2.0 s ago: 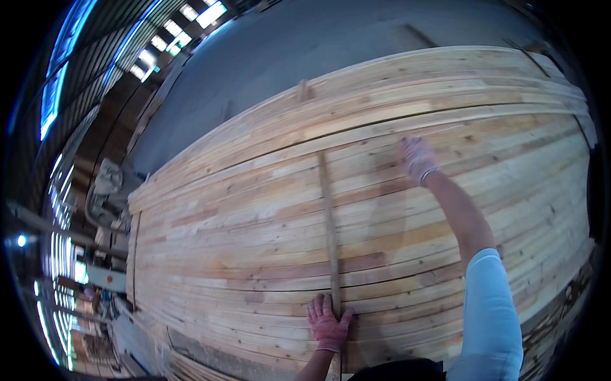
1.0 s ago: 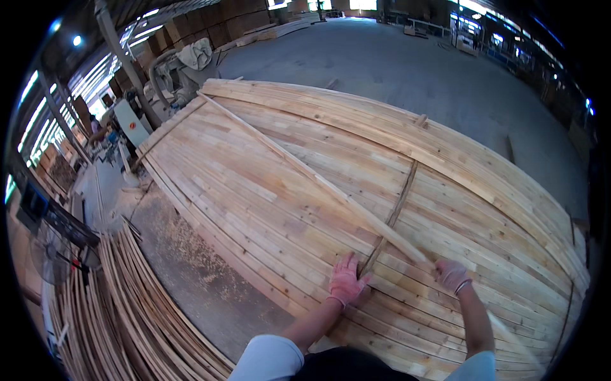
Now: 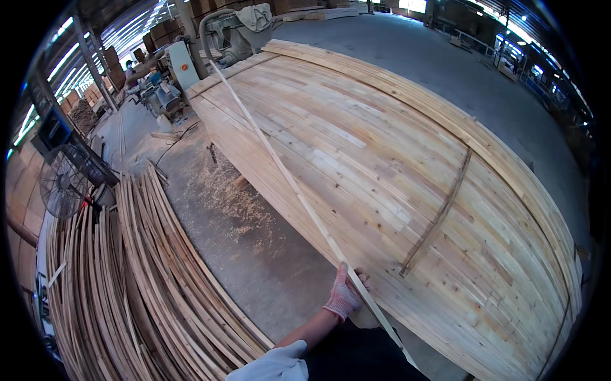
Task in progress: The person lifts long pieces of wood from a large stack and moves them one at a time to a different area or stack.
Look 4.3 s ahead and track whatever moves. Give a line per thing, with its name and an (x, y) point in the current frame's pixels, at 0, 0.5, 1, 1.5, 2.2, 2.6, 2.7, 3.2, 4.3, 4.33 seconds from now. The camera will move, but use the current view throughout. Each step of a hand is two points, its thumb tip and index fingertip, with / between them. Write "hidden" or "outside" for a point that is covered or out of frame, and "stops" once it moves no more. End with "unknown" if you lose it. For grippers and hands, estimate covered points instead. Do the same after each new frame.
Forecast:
long wooden strip: (329, 240) (349, 298) (365, 309) (364, 287) (346, 248) (361, 282) (350, 281) (360, 248) (329, 110) (329, 110)
left hand: (340, 262)/(362, 270) (334, 290)/(358, 294) (393, 345)/(392, 348) (331, 263)/(340, 264) (323, 259)/(328, 259) (342, 272)/(343, 278) (324, 255)/(324, 260) (288, 233)/(295, 239) (440, 233)/(435, 220) (444, 230)/(439, 217)
right hand: outside outside (404, 363)/(408, 355) (483, 372)/(481, 372) (401, 300)/(404, 297) (380, 329)/(389, 318) (414, 343)/(420, 337) (403, 307)/(398, 303) (473, 265)/(473, 260) (479, 261)/(481, 256)

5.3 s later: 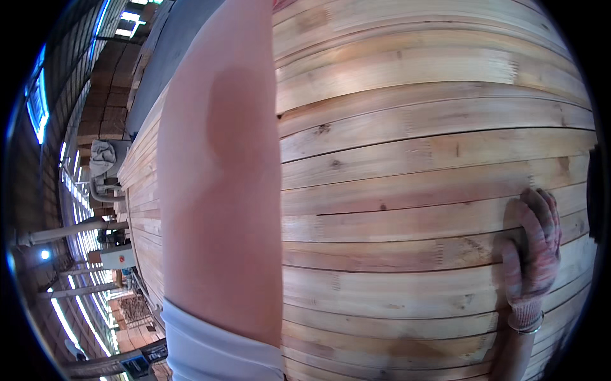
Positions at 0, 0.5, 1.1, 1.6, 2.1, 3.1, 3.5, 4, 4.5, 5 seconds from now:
long wooden strip: hidden hidden (439, 315) outside (282, 336) outside outside outside outside (226, 379)
long wooden strip: hidden hidden (423, 250) (377, 302) (284, 297) stops
bunch of long wooden strips: (329, 43) (301, 104) (446, 227) (373, 292) (254, 280) stops
left hand: outside (352, 32)/(340, 41) (326, 242)/(294, 213) (325, 369)/(317, 350) (270, 378)/(304, 376) outside outside outside outside (206, 357)/(211, 351)
right hand: (509, 240)/(522, 205) (555, 227)/(574, 201) outside (484, 367)/(523, 345) outside outside outside outside outside outside

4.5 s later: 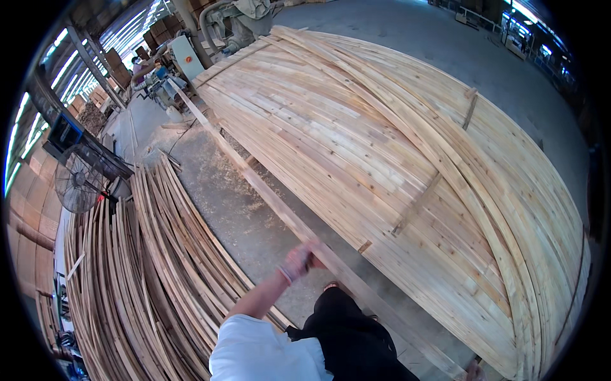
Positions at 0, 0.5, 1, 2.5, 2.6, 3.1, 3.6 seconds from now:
long wooden strip: (301, 231) (287, 189) (292, 181) hidden hidden hidden hidden
long wooden strip: (439, 164) (439, 164) (439, 164) (439, 164) (439, 164) (441, 185) (417, 184)
left hand: (317, 240)/(323, 244) (263, 162)/(271, 165) (364, 273)/(367, 278) (282, 182)/(288, 181) (288, 186)/(295, 186) (317, 212)/(325, 215) (326, 223)/(338, 231)
right hand: (470, 365)/(470, 363) (445, 302)/(444, 310) (361, 224)/(368, 220) (374, 271)/(373, 271) (378, 268)/(378, 269) (494, 273)/(497, 270) (474, 300)/(477, 296)

